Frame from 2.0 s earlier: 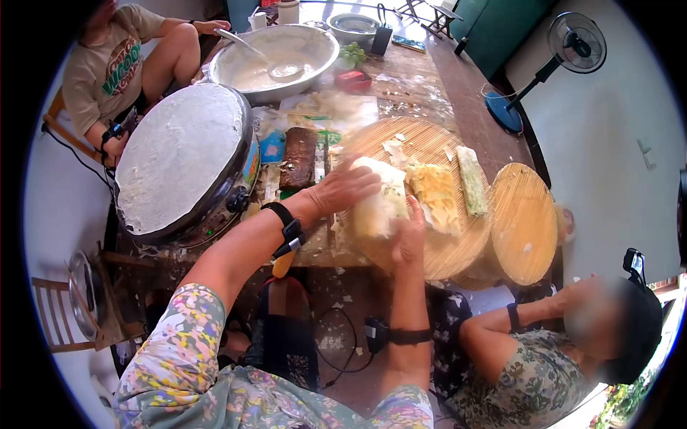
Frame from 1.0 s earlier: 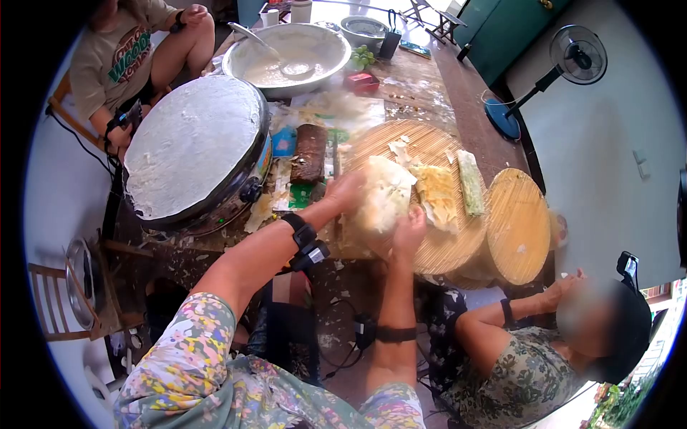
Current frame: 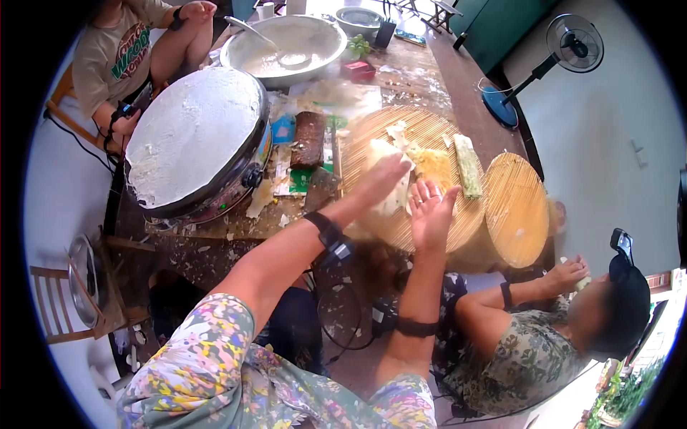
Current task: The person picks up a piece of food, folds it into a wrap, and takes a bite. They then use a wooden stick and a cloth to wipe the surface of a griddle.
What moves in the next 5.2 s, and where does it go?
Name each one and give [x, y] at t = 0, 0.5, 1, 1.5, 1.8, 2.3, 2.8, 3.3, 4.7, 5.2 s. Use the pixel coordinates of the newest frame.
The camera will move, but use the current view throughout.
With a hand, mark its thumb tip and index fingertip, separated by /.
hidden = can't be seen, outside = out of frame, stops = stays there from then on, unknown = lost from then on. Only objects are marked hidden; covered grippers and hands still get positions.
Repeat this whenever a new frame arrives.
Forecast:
long flat wooden stick: hidden [83, 288] [83, 288] [83, 288] [83, 288] [83, 288] [83, 288] [83, 288] [90, 254] [53, 288]
left hand: [411, 167]/[411, 160] [353, 154]/[371, 141] [178, 238]/[255, 184] [81, 318]/[114, 258] [80, 330]/[102, 286] [75, 340]/[88, 300] [85, 308]/[88, 298] [98, 313]/[93, 315] [113, 340]/[103, 328] [108, 343]/[99, 334]
right hand: [458, 188]/[428, 180] [437, 221]/[451, 209] [421, 296]/[442, 275] [366, 341]/[386, 325] [267, 352]/[260, 348] [261, 350]/[260, 349] unknown

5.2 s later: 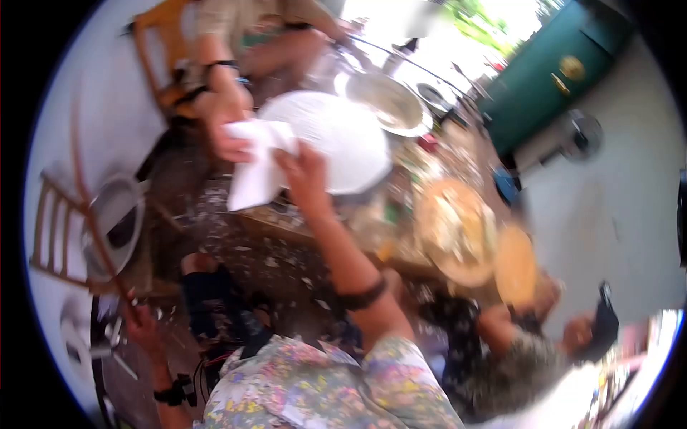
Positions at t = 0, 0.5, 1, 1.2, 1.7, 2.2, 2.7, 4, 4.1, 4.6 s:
long flat wooden stick: [88, 209] [105, 254] [357, 188] [516, 231] [553, 215] [544, 242] [549, 269] [458, 193] [457, 194] [466, 186]
white paper tissue: [258, 163] [423, 235] [519, 311] [508, 322] [475, 332] [441, 357] [399, 357] [383, 327] [385, 325] [390, 314]
white paper tissue: hidden [516, 226] [558, 301] [553, 311] [542, 330] [517, 342] [520, 328] [530, 314] [530, 314] [546, 311]
left hand: [139, 307]/[129, 292] [133, 284]/[126, 274] [348, 307]/[351, 299] [467, 309]/[475, 299] [486, 312]/[483, 308] [463, 329]/[457, 327] [442, 353]/[439, 337] [364, 327]/[356, 316] [365, 327]/[357, 315] [376, 315]/[368, 304]
right hand: [276, 158]/[283, 157] [514, 234]/[510, 231] [550, 309]/[548, 300] [533, 318]/[527, 304] [532, 344]/[521, 303] [509, 322]/[502, 311] [506, 313]/[502, 309] [533, 307]/[532, 307] [534, 307]/[534, 306] [502, 305]/[502, 300]

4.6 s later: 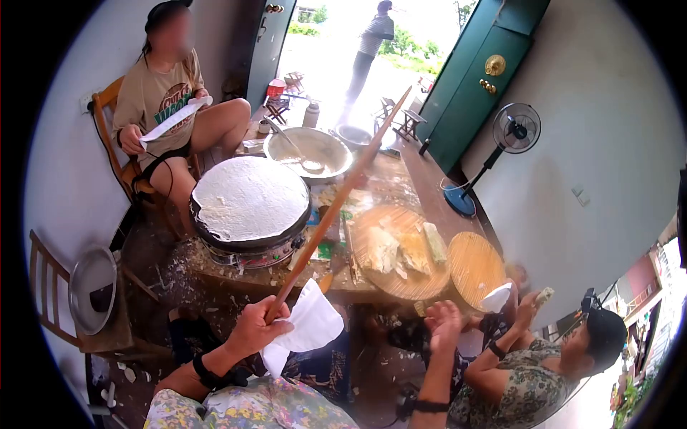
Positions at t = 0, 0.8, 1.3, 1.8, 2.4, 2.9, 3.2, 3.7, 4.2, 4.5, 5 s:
long flat wooden stick: [338, 202] [235, 220] [194, 198] [205, 222] [265, 254] [254, 217] [270, 225] [238, 246] [161, 277] [156, 261] [168, 264]
white paper tissue: [305, 325] [238, 353] [235, 332] [261, 338] [254, 351] [263, 342] [260, 350] [283, 323] [182, 294] [171, 265] [185, 261]
left hand: [292, 327]/[283, 318] [234, 343]/[223, 337] [222, 334]/[209, 331] [214, 337]/[205, 339] [244, 357]/[232, 348] [246, 351]/[233, 347] [247, 358]/[242, 338] [211, 350]/[207, 330] [139, 344]/[137, 328] [134, 321]/[132, 304] [134, 311]/[136, 295]
right hand: [445, 306]/[446, 301] [254, 377]/[249, 353] [251, 362]/[260, 327] [280, 349]/[287, 345] [259, 344]/[258, 337] [263, 359]/[266, 329] [261, 357]/[256, 327] [281, 314]/[275, 312] [196, 295]/[182, 282] [183, 257]/[171, 239] [195, 255]/[189, 239]

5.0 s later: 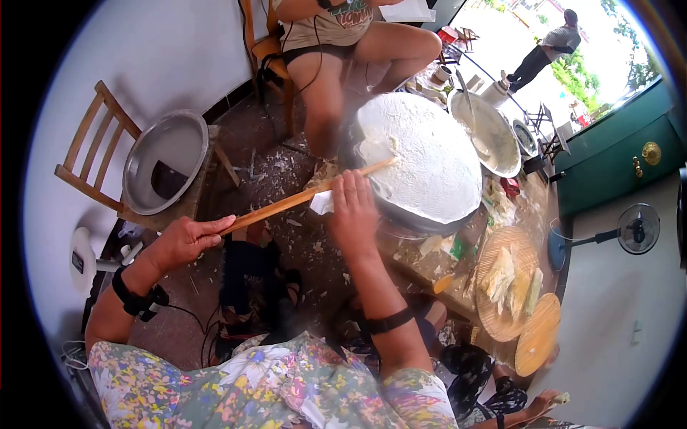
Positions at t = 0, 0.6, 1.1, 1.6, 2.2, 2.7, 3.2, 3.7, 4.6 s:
long flat wooden stick: [297, 198] [361, 285] [360, 250] [417, 298] [439, 272] [372, 316] [399, 292] [350, 293] [404, 293]
white paper tissue: [322, 202] [360, 252] [355, 220] [393, 254] [409, 232] [372, 252] [387, 252] [348, 238] [375, 241]
left hand: [217, 242]/[229, 219] [256, 295]/[267, 270] [266, 285]/[273, 258] [300, 312]/[310, 286] [324, 285]/[336, 260] [277, 314]/[289, 293] [289, 303]/[300, 279] [258, 309]/[263, 284] [282, 304]/[291, 278]
right hand: [339, 200]/[342, 176] [378, 254]/[383, 230] [372, 218]/[373, 194] [409, 254]/[415, 233] [423, 235]/[429, 215] [392, 252]/[398, 229] [403, 251]/[409, 229] [372, 235]/[375, 212] [394, 241]/[404, 214]

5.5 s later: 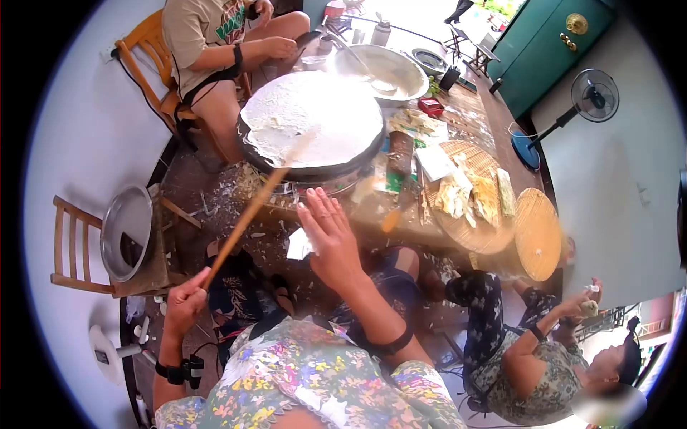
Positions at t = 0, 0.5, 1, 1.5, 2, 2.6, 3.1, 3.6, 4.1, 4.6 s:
long flat wooden stick: [253, 209] [132, 235] [104, 281] [116, 247] [122, 248] stops
white paper tissue: [301, 245] [361, 258] [373, 271] [379, 284] [401, 294] [408, 221] [434, 188] [435, 169] stops
left hand: [207, 289]/[210, 268] [155, 306]/[143, 293] [135, 321]/[130, 317] [135, 284]/[126, 276] [135, 279]/[125, 276] [255, 263]/[260, 246] [320, 256]/[333, 244] [431, 209]/[434, 205] [427, 191]/[426, 191] [441, 191]/[439, 193]
right hand: [319, 238]/[302, 208] [368, 245]/[366, 227] [372, 260]/[375, 249] [389, 284]/[389, 265] [411, 285]/[414, 277] [424, 213]/[425, 210] [450, 182]/[452, 179] [478, 206]/[477, 202] [470, 202]/[467, 203] [468, 202]/[467, 200]

